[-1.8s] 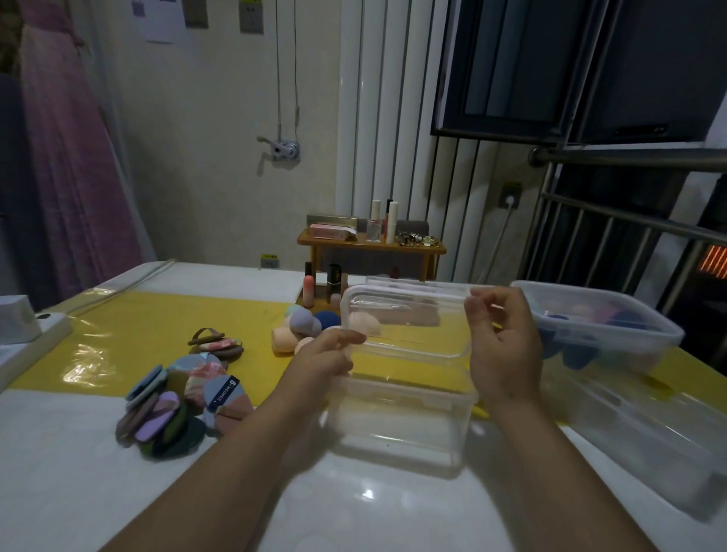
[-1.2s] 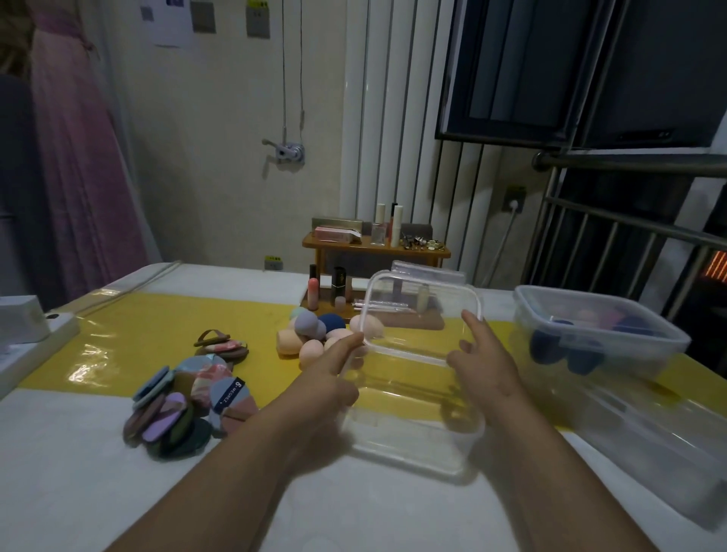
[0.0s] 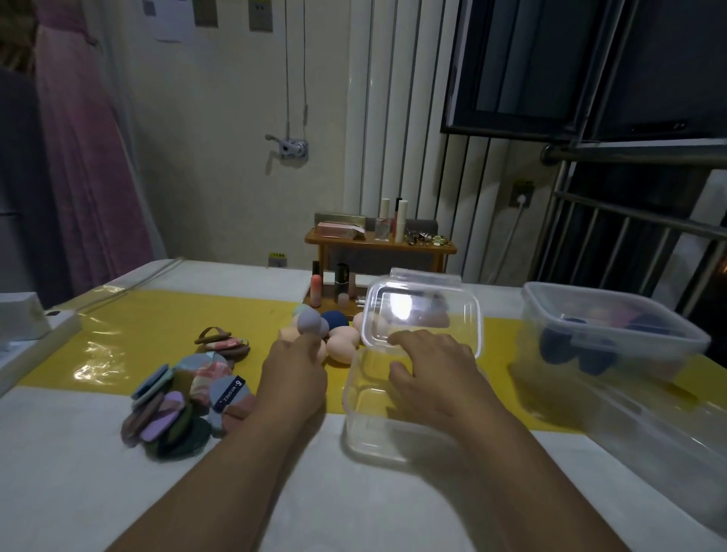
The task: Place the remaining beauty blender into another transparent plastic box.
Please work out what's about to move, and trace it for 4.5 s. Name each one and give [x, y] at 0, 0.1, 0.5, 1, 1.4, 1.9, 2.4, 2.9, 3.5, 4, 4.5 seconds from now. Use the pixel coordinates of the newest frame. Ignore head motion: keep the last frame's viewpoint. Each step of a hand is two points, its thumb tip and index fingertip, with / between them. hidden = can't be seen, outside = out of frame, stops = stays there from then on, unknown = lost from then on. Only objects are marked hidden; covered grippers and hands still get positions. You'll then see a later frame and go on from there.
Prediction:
pale pink egg-shaped sponge: [320, 352] [320, 352] [319, 347] [318, 341] [355, 340] [377, 366] [373, 377] [372, 382] stops
pale pink egg-shaped sponge: [341, 349] [341, 349] [341, 349] [341, 349] [341, 349] hidden hidden hidden [343, 368] [334, 353] [367, 344]
left hand: [309, 353]/[318, 337] [309, 357]/[319, 343] [317, 345]/[314, 339] [316, 341]/[314, 337] [350, 331]/[351, 336] [348, 367]/[344, 370] [349, 364]/[345, 372] [346, 365]/[345, 372] [338, 353]/[341, 355] [336, 343]/[332, 339] [360, 334]/[350, 343]
right hand: [391, 357]/[385, 335] [391, 353]/[378, 335] [379, 382]/[373, 343] [383, 390]/[373, 349] [365, 360]/[362, 317] [378, 361]/[387, 341] [378, 371]/[385, 370] [393, 381]/[378, 381] [405, 372]/[385, 352] [406, 372]/[388, 343] [371, 361]/[374, 315]

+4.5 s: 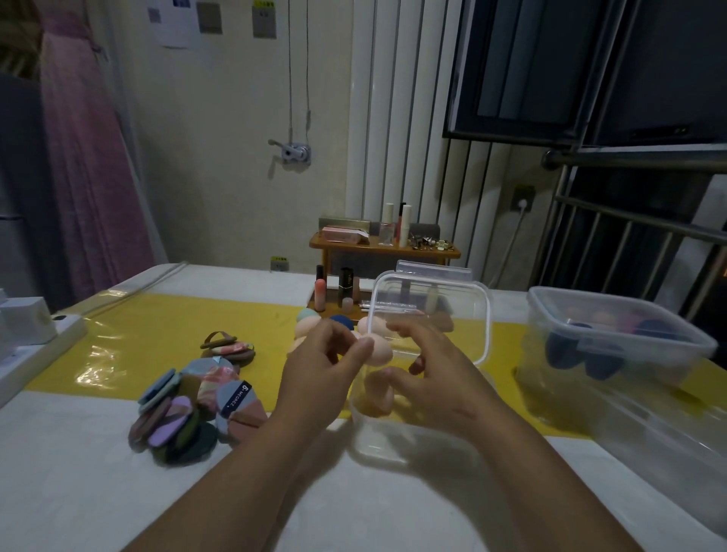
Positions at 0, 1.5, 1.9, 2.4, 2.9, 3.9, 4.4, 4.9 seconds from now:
pale pink egg-shaped sponge: [376, 349] [407, 393] stops
peach angled sponge: [300, 349] [300, 349] [300, 349] hidden hidden [390, 356] [439, 367] [440, 391]
left hand: [366, 338]/[356, 347] [360, 367]/[370, 365] [361, 366]/[370, 363] [324, 355]/[318, 339] [315, 362]/[318, 350] [382, 356]/[369, 349] [362, 367]/[372, 364] [360, 368]/[371, 363]
right hand: [378, 365]/[381, 320] [413, 393]/[416, 385] [416, 380]/[417, 374] [416, 370]/[408, 356] [421, 370]/[410, 360] [386, 359]/[393, 323] [439, 364]/[453, 357] [452, 386]/[453, 379]

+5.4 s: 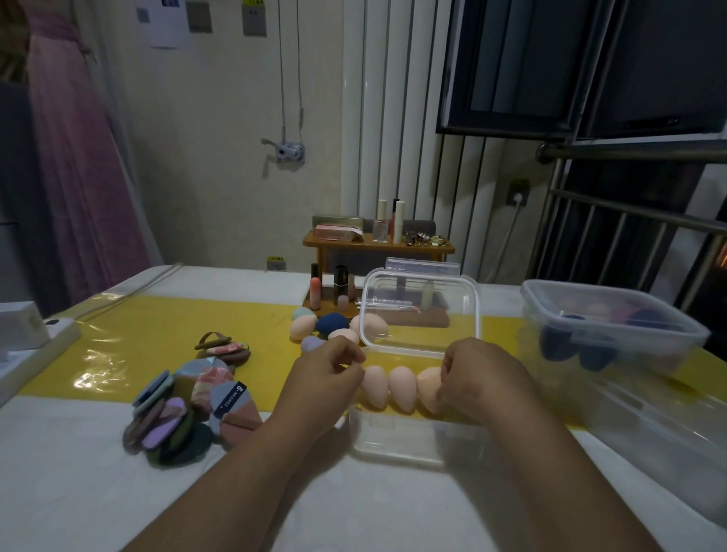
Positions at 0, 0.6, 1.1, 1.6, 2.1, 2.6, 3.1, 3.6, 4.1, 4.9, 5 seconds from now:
lavender gourd-shaped sponge: [312, 345] [312, 345] [335, 342] [357, 339] [379, 336] [397, 343] [461, 362] [461, 389] [462, 395] stops
left hand: [357, 364]/[368, 361] [357, 363]/[367, 361] [341, 348]/[340, 338] [328, 364]/[330, 338] [375, 344]/[371, 324] [378, 351]/[372, 328] [368, 363]/[372, 352] [361, 372]/[373, 352] stops
right hand: [443, 385]/[442, 376] [441, 362]/[439, 353] [429, 362]/[414, 349] [437, 364]/[415, 353] [433, 357]/[418, 350] [396, 349]/[399, 321] [458, 364]/[462, 353] [461, 400]/[461, 379] [450, 400]/[458, 382] [461, 400]/[466, 381] [461, 408]/[460, 379]

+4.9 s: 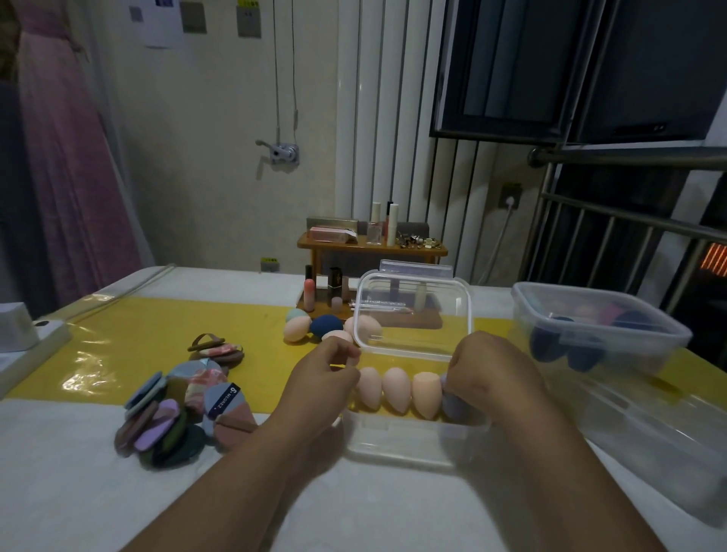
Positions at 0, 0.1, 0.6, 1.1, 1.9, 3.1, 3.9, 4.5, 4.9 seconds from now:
pale pink egg-shaped sponge: [336, 338] [336, 338] [339, 340] [342, 341] [336, 340] [373, 396] [372, 405] stops
pale pink egg-shaped sponge: [296, 329] [296, 329] [296, 329] [296, 329] [296, 329] [296, 329] [296, 329] [286, 351] [323, 324]
left hand: [356, 369]/[365, 355] [355, 369]/[365, 354] [361, 350]/[360, 347] [343, 363]/[344, 338] [338, 340]/[353, 335] [355, 368]/[371, 358] [358, 364]/[369, 350] [312, 375]/[308, 347] [326, 339]/[342, 334]
right hand: [453, 400]/[457, 382] [452, 408]/[452, 380] [420, 356]/[403, 333] [418, 368]/[398, 340] [422, 364]/[400, 332] [375, 400]/[385, 381] [392, 387]/[386, 389] [418, 356]/[393, 347] [418, 349]/[397, 341]

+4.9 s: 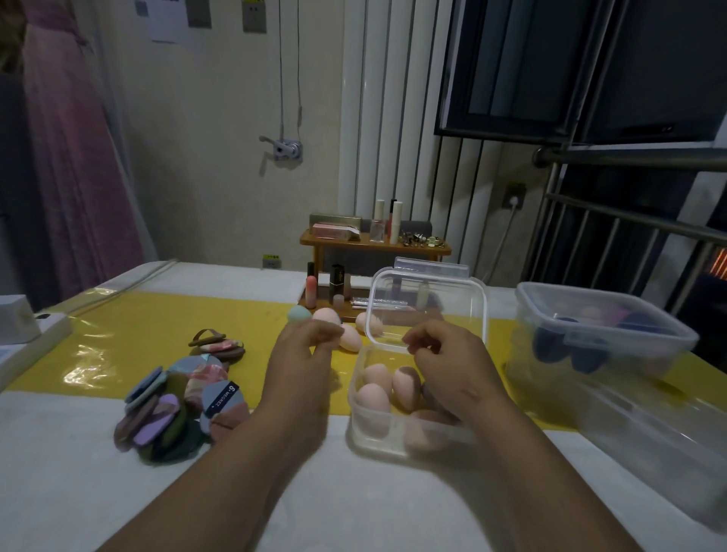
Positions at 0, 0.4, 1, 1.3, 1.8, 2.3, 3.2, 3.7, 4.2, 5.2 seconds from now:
peach angled sponge: [427, 430] [427, 430] [427, 430] [427, 430] [427, 430] [441, 433] [441, 411] [440, 409] [437, 406] [445, 413]
pale pink egg-shaped sponge: [326, 321] [392, 349] [406, 394] [402, 402] [404, 404] [408, 410] stops
left hand: [328, 336]/[344, 332] [386, 366]/[370, 348] [365, 390]/[379, 385] [364, 391]/[377, 383] [366, 387]/[400, 392] [363, 389]/[401, 395] [364, 390]/[399, 398] [390, 393]/[397, 395] [373, 393]/[388, 384] [370, 364]/[362, 355]
right hand: [421, 348]/[400, 340] [386, 352]/[391, 325] [408, 398]/[410, 383] [400, 405]/[410, 389] [400, 411]/[409, 391] [431, 408]/[429, 394] [438, 403]/[427, 402] [444, 398]/[437, 399] [443, 394]/[442, 391] [441, 363]/[418, 338]

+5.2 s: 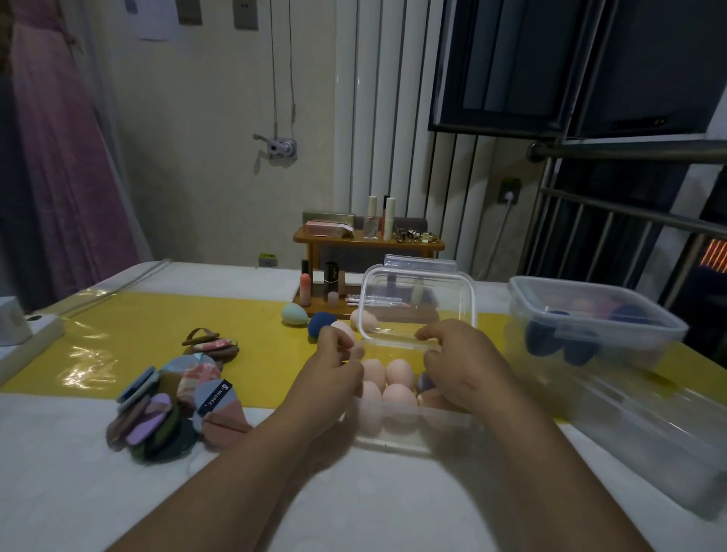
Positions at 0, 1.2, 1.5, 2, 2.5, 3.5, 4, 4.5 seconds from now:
lavender gourd-shaped sponge: [427, 382] [427, 382] [427, 382] [427, 382] [427, 382] [417, 372] stops
pale pink egg-shaped sponge: [342, 331] [335, 321] [395, 339] [437, 346] [449, 355] hidden hidden hidden
left hand: [363, 360]/[355, 351] [336, 338]/[343, 306] [384, 364]/[404, 331] [360, 373]/[376, 363] [347, 368]/[363, 362] stops
right hand: [434, 358]/[411, 333] [437, 366]/[412, 332] [418, 314]/[412, 320] [436, 347]/[424, 335] [449, 368]/[429, 352] [426, 366]/[416, 357] [433, 373]/[424, 353] [437, 375]/[436, 370]

